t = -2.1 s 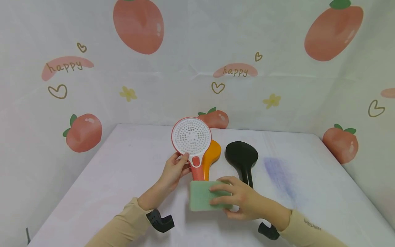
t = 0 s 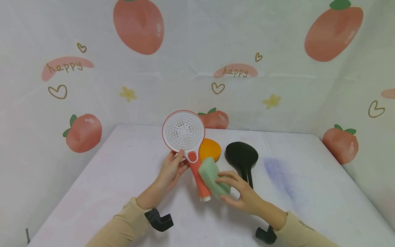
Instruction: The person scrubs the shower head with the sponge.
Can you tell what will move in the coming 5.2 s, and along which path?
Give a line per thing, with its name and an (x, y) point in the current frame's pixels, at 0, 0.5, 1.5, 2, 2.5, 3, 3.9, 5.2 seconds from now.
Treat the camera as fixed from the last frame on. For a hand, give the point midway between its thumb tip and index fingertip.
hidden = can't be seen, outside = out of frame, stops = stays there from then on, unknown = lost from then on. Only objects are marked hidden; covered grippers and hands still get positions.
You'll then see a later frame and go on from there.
coral red shower head: (188, 143) (184, 142) (183, 145) (183, 146) (188, 148) (196, 149) stops
green sponge: (214, 178) (215, 183) (216, 186) (214, 188) (213, 184) (215, 179) (216, 180) (210, 199)
left hand: (182, 149) (179, 147) (179, 149) (187, 151) (192, 157) (194, 155) (191, 151) (186, 152)
right hand: (216, 190) (217, 195) (219, 199) (217, 201) (217, 198) (219, 193) (219, 192) (217, 209)

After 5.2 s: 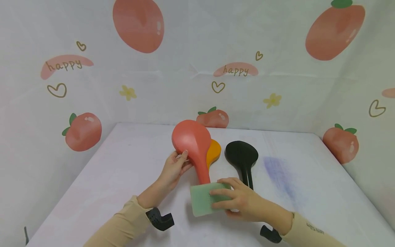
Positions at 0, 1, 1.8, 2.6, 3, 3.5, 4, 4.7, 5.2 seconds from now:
coral red shower head: (196, 151) (197, 149) (199, 146) (190, 141) (187, 140) (193, 143) (188, 137) (186, 136) (180, 139)
green sponge: (210, 198) (212, 184) (217, 167) (217, 181) (217, 182) (216, 162) (216, 175) (218, 172) (219, 169)
left hand: (186, 152) (186, 150) (190, 153) (179, 144) (176, 142) (183, 146) (176, 141) (174, 138) (169, 139)
right hand: (217, 208) (215, 197) (220, 182) (220, 196) (221, 196) (216, 174) (220, 184) (221, 175) (220, 180)

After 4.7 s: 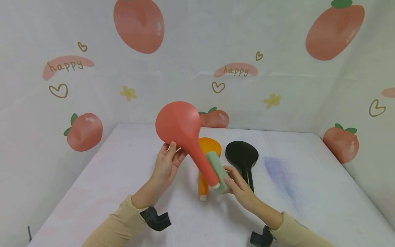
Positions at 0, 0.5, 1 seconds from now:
coral red shower head: (186, 136) (181, 139) (178, 142)
green sponge: (218, 172) (219, 169) (209, 181)
left hand: (175, 138) (169, 139) (167, 142)
right hand: (221, 175) (220, 180) (212, 194)

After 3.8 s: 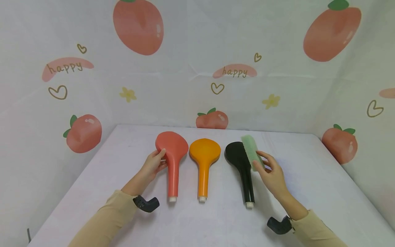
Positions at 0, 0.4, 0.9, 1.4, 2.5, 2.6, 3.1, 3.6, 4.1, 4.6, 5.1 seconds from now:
orange shower head: (204, 160) (204, 160) (204, 160) (204, 160) (204, 160) (204, 160) (204, 160) (204, 160) (206, 162) (207, 152) (212, 152)
green sponge: (252, 153) (256, 152) (259, 152) (261, 151) (262, 150) (262, 150) (259, 152) (258, 152) (258, 152) (251, 149) (241, 148)
left hand: (163, 151) (162, 151) (162, 152) (159, 156) (179, 153) (184, 157) (192, 164) (199, 168) (201, 169) (204, 165) (208, 168)
right hand: (255, 158) (258, 157) (262, 156) (263, 156) (264, 155) (264, 154) (262, 155) (261, 156) (261, 156) (254, 154) (243, 153)

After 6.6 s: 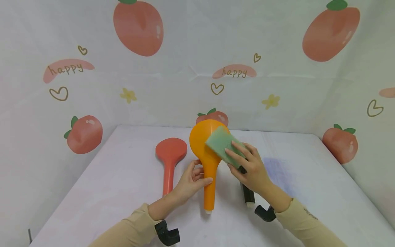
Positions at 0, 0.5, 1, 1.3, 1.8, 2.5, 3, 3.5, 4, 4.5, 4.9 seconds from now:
orange shower head: (210, 155) (212, 156) (212, 164) (212, 157) (214, 157) (215, 158) (216, 160) (214, 163) (216, 160) (214, 161) (218, 141)
green sponge: (226, 147) (236, 137) (216, 153) (226, 145) (238, 133) (227, 135) (233, 129) (212, 142) (223, 133) (218, 137) (206, 155)
left hand: (207, 171) (209, 173) (208, 173) (209, 173) (210, 175) (211, 176) (212, 177) (213, 178) (212, 178) (212, 177) (210, 175)
right hand: (227, 159) (235, 146) (218, 168) (226, 157) (238, 141) (227, 145) (233, 137) (211, 153) (221, 142) (217, 147) (206, 168)

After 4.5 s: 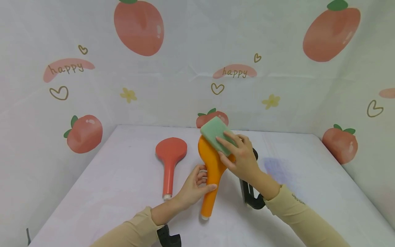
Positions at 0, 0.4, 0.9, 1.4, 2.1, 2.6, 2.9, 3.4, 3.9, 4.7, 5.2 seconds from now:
orange shower head: (215, 161) (219, 141) (212, 160) (210, 171) (206, 155) (204, 157) (207, 157) (209, 157) stops
green sponge: (218, 137) (206, 155) (220, 143) (210, 154) (231, 142) (220, 153) (225, 148) (234, 140) (227, 146) (234, 143) (236, 139)
left hand: (212, 177) (210, 174) (210, 175) (209, 173) (204, 169) (205, 168) (205, 168) (207, 170) (207, 171) (207, 172) (207, 174)
right hand: (217, 147) (206, 168) (219, 155) (209, 167) (230, 153) (220, 168) (225, 161) (233, 153) (227, 160) (233, 153) (238, 146)

